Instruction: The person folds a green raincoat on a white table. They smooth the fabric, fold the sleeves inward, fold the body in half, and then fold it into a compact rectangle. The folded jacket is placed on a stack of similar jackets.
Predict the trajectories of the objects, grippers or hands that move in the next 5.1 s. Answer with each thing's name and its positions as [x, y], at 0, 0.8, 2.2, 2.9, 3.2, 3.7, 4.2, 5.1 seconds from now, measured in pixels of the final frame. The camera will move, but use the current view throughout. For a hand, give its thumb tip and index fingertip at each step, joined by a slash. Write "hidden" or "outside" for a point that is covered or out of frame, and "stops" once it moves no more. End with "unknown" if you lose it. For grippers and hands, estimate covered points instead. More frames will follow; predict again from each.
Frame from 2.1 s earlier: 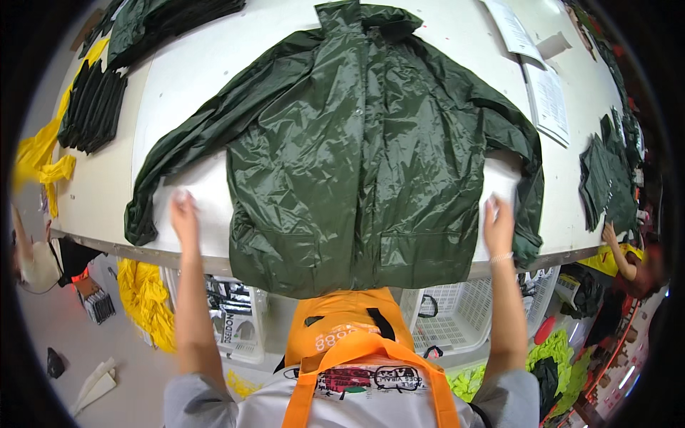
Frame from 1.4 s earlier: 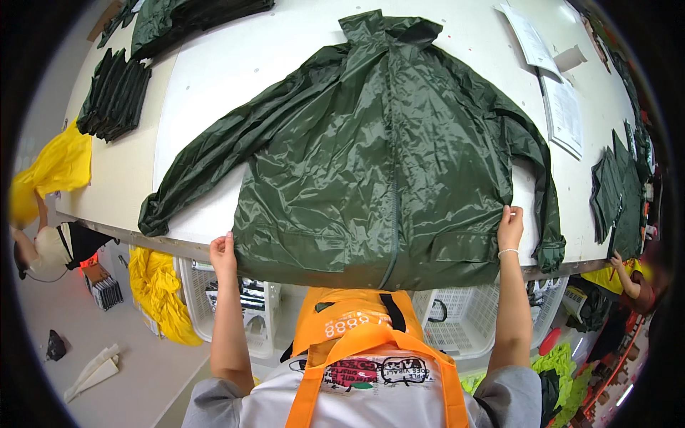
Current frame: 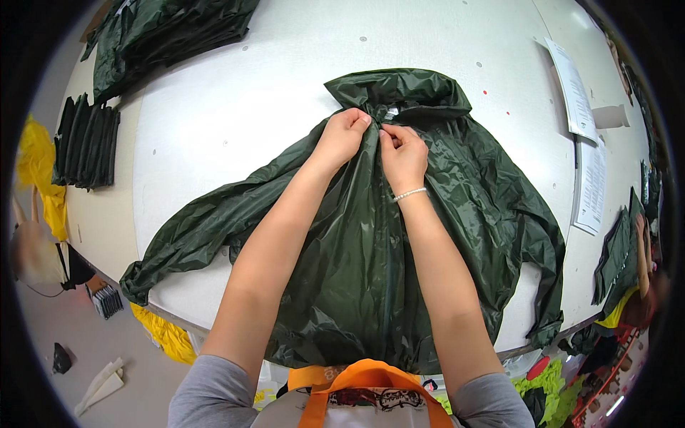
dark green raincoat: [380, 219] [375, 233] [381, 245] [378, 247] [379, 238] [365, 229] [367, 229] [369, 214]
left hand: [367, 117]/[369, 126] [378, 205]/[353, 209] [376, 311]/[362, 320] [340, 334]/[331, 316] [295, 330]/[275, 312] [333, 301]/[313, 287] [359, 316]/[352, 328] [337, 303]/[319, 281]
right hand: [382, 133]/[383, 130] [395, 234]/[402, 229] [382, 323]/[386, 317] [381, 323]/[388, 311] [427, 331]/[450, 316] [391, 307]/[406, 296] [363, 334]/[366, 330] [362, 289]/[371, 283]

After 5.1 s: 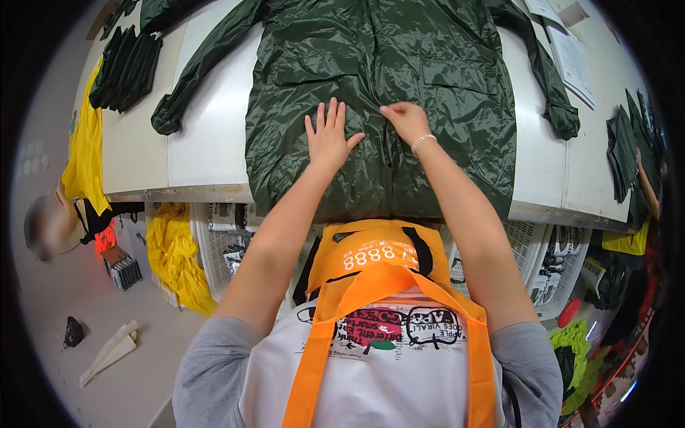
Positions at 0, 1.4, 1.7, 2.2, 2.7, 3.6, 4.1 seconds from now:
dark green raincoat: [380, 70] [398, 77] [395, 75] [410, 68] [434, 54] [361, 76] [354, 79]
small pink thread snips: hidden hidden hidden hidden [570, 89] [450, 92] [380, 126]
left hand: [359, 134]/[341, 105] [383, 190]/[377, 205] [379, 192]/[374, 204] [381, 148]/[379, 119] [355, 183]/[348, 152] [278, 145]/[264, 126] [281, 147]/[260, 111]
right hand: [380, 108]/[389, 113] [381, 208]/[387, 203] [380, 208]/[387, 204] [391, 202]/[395, 195] [559, 133]/[565, 128] [456, 79]/[446, 85] [386, 106]/[374, 106]

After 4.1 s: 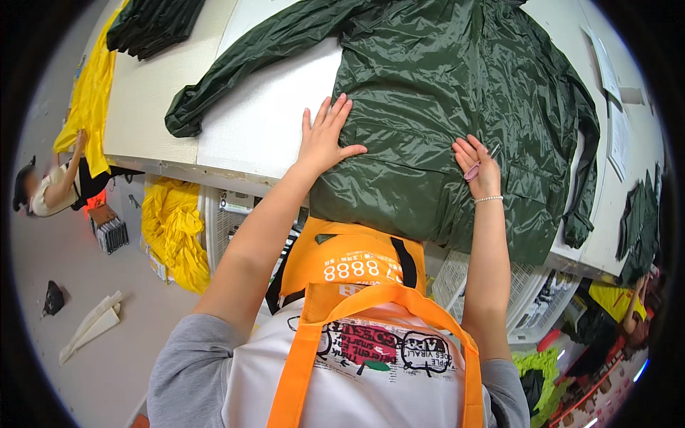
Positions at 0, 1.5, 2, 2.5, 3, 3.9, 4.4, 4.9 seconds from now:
dark green raincoat: [466, 107] [453, 88] [430, 90] [429, 112] [424, 127] [401, 120] [391, 127] [390, 128]
small pink thread snips: [478, 165] [377, 132] [401, 151] [384, 183] [327, 217] [307, 167] [290, 187] [285, 187]
left hand: [364, 151]/[348, 102] [287, 100]/[284, 102] [219, 116]/[199, 116] [311, 199]/[302, 170] [309, 206]/[312, 188] [291, 182]/[291, 177] stops
right hand: [482, 143]/[467, 136] [376, 143]/[390, 130] [393, 145]/[394, 134] [389, 158]/[382, 163] [328, 204]/[315, 185] [303, 152]/[306, 148] [306, 178]/[316, 163] [306, 180]/[316, 166]

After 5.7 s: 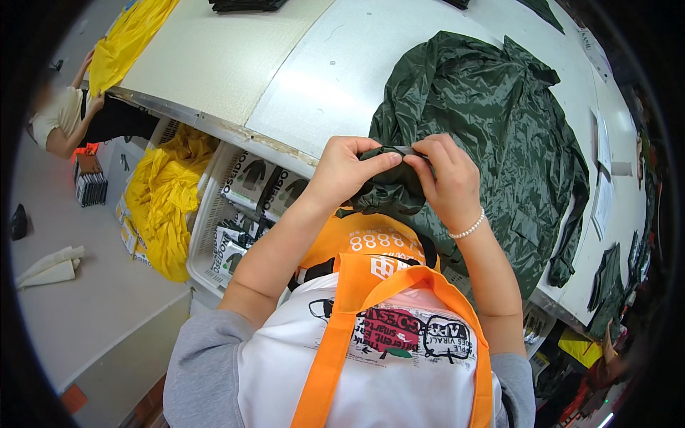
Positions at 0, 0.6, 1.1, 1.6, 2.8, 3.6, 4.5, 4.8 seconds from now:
dark green raincoat: [489, 144] [491, 145] [491, 146] [495, 147] [494, 150] [486, 153] [477, 156] [497, 162]
small pink thread snips: [409, 152] [419, 153] [436, 155] [417, 154] [463, 167] [424, 197] [395, 181] [411, 193]
left hand: [393, 162]/[392, 160] [391, 161]/[389, 152] [392, 154]/[391, 152] [395, 161]/[394, 158] [351, 138]/[349, 121] [375, 183]/[369, 172] [360, 178]/[357, 181] [264, 148]/[263, 134]
right hand: [414, 157]/[421, 149] [409, 150]/[407, 143] [423, 152]/[430, 147] [414, 159]/[420, 153] [453, 157]/[459, 159] [421, 183]/[420, 171] [388, 187]/[396, 183] [401, 198]/[412, 185]

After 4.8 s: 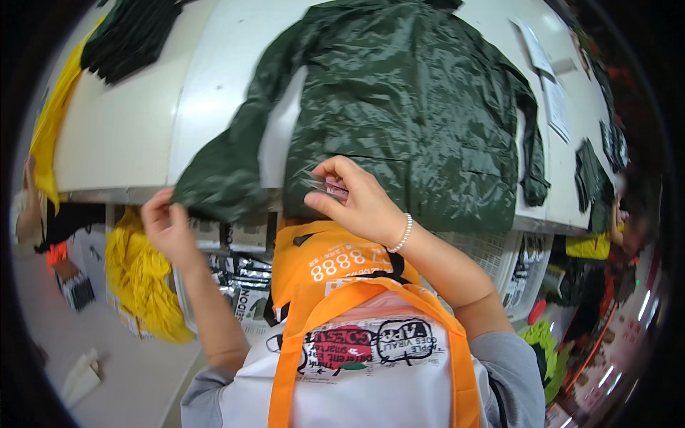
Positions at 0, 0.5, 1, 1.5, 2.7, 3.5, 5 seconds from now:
dark green raincoat: [412, 112] [426, 122] [434, 122] [431, 123] [455, 116] [507, 133] [546, 152]
small pink thread snips: [325, 185] [481, 181] [482, 128] [482, 129] [501, 166] [543, 190] [569, 190]
left hand: [179, 203]/[171, 192] [427, 203]/[427, 171] [424, 201]/[427, 173] [480, 178]/[482, 165] [492, 161]/[487, 160] [525, 194]/[523, 165] [567, 188]/[567, 169]
right hand: [316, 196]/[325, 177] [486, 184]/[486, 166] [480, 133]/[482, 130] [477, 134]/[477, 131] [501, 172]/[504, 170] [541, 190]/[542, 182] [563, 189]/[560, 190]

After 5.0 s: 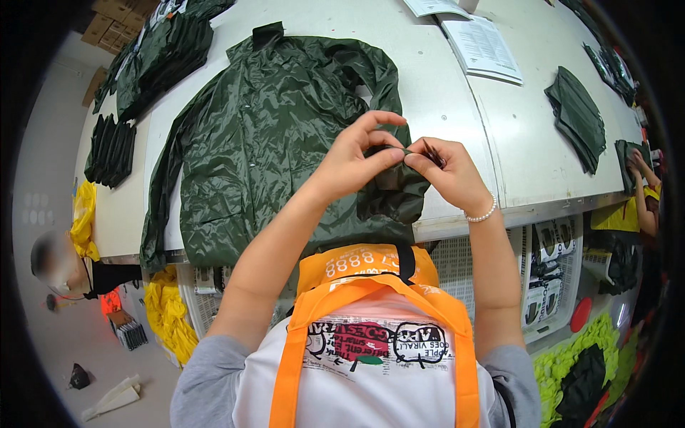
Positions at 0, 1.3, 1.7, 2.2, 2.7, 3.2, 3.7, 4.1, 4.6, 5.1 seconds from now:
dark green raincoat: [278, 144] [285, 148] [286, 145] [275, 143] [261, 147] [277, 145] [284, 148] [285, 150] [284, 152] [271, 135]
small pink thread snips: [432, 154] [435, 162] [430, 168] [440, 165] [453, 176] [465, 188] [464, 215] [465, 209] [452, 205] [402, 127]
left hand: [401, 158]/[403, 123] [404, 167]/[399, 162] [408, 172]/[403, 164] [407, 132]/[406, 120] [366, 134]/[362, 128] [380, 162]/[370, 162] [386, 187]/[382, 168] [396, 190]/[401, 184] [409, 200]/[415, 196] [417, 185]/[414, 181]
right hand: [408, 160]/[408, 164] [431, 170]/[436, 165] [426, 172]/[432, 166] [399, 176]/[411, 160] [395, 180]/[415, 183] [452, 176]/[460, 167] [453, 188]/[453, 181] [444, 211]/[453, 190] [447, 202]/[452, 195] [394, 129]/[406, 98]

